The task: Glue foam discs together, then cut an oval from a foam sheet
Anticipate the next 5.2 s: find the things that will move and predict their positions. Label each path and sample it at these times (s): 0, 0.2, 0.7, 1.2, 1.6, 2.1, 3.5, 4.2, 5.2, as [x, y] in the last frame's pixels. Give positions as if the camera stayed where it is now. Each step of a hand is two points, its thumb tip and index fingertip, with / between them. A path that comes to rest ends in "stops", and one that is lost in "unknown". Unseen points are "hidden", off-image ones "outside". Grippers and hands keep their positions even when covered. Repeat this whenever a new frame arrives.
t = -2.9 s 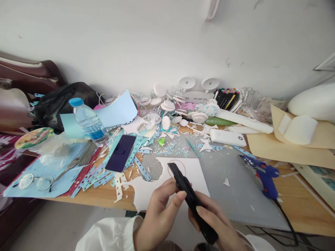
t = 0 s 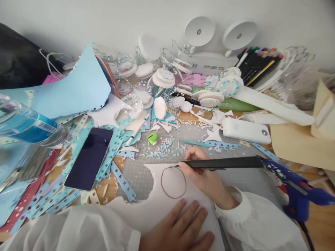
black utility knife: [220, 164] [220, 163] [225, 166] [231, 171] [239, 165] [241, 174] [242, 191] [248, 197] [249, 192]
left hand: [200, 248]/[212, 234] [200, 246]/[212, 233] [202, 247]/[213, 232] [201, 249]/[215, 232] [200, 245]/[215, 233] outside/[216, 234] outside/[210, 232] outside/[214, 237] outside/[212, 239]
right hand: [181, 162]/[189, 164] [181, 161]/[190, 165] [185, 160]/[194, 168] [187, 160]/[200, 170] [195, 158]/[206, 167] [190, 163]/[202, 170] [193, 168]/[193, 171] [195, 168]/[196, 169] [214, 170]/[203, 165]

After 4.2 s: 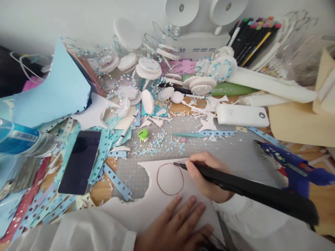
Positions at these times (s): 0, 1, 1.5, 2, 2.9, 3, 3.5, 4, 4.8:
black utility knife: [242, 188] [243, 182] [223, 185] [227, 192] [217, 199] [216, 200] [220, 204] [245, 197] [222, 222]
left hand: [201, 247]/[212, 227] outside/[209, 230] [199, 244]/[206, 215] [196, 226]/[205, 211] [197, 228]/[206, 210] [197, 229]/[206, 210] [196, 231]/[207, 210] [197, 234]/[207, 211] outside/[209, 235]
right hand: [187, 162]/[188, 163] [205, 163]/[195, 159] [186, 169]/[186, 166] [186, 172]/[185, 167] unknown

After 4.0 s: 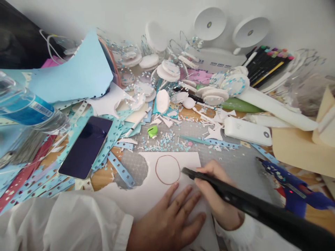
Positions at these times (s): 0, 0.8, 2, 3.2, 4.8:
black utility knife: [249, 204] [225, 224] [232, 216] [262, 177] [183, 208]
left hand: [193, 236]/[205, 215] outside/[204, 240] [193, 249]/[207, 238] outside/[205, 228] unknown
right hand: [199, 175]/[199, 178] [188, 201]/[183, 203] [193, 204]/[190, 209] [219, 167]/[221, 163] [164, 187]/[160, 189]

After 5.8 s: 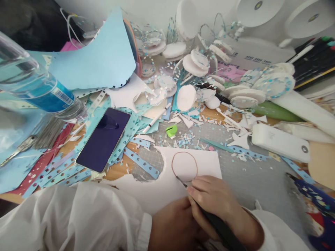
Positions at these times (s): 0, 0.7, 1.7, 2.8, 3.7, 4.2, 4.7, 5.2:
black utility knife: [215, 222] [280, 199] hidden [233, 193] [244, 198] [252, 200] [278, 187] [267, 174]
white foam sheet with a drawn oval: [172, 197] [175, 201] [181, 216] [177, 207] [175, 209] [176, 211] [177, 210] [179, 208]
left hand: [204, 243]/[206, 233] outside/[228, 226] [178, 188]/[172, 153] [179, 186]/[172, 157] stops
right hand: [189, 196]/[192, 204] [227, 163]/[228, 161] unknown

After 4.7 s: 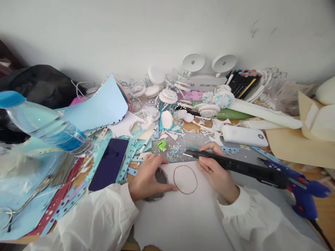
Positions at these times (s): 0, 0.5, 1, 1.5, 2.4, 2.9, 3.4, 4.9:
black utility knife: [237, 166] [229, 160] [227, 157] [225, 160] [229, 161] [233, 165] [240, 160] [244, 180]
right hand: [200, 156]/[201, 152] [196, 156]/[194, 157] [196, 153]/[198, 163] [193, 157]/[196, 164] [197, 154]/[207, 168] [199, 155]/[209, 170] [210, 150]/[214, 164] [202, 163]/[209, 171]

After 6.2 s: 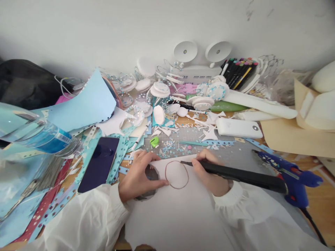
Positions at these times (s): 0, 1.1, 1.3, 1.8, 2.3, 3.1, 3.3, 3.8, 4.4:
black utility knife: [234, 174] [235, 173] [238, 176] [241, 183] [238, 180] [246, 187] [244, 187] [232, 183] [237, 174]

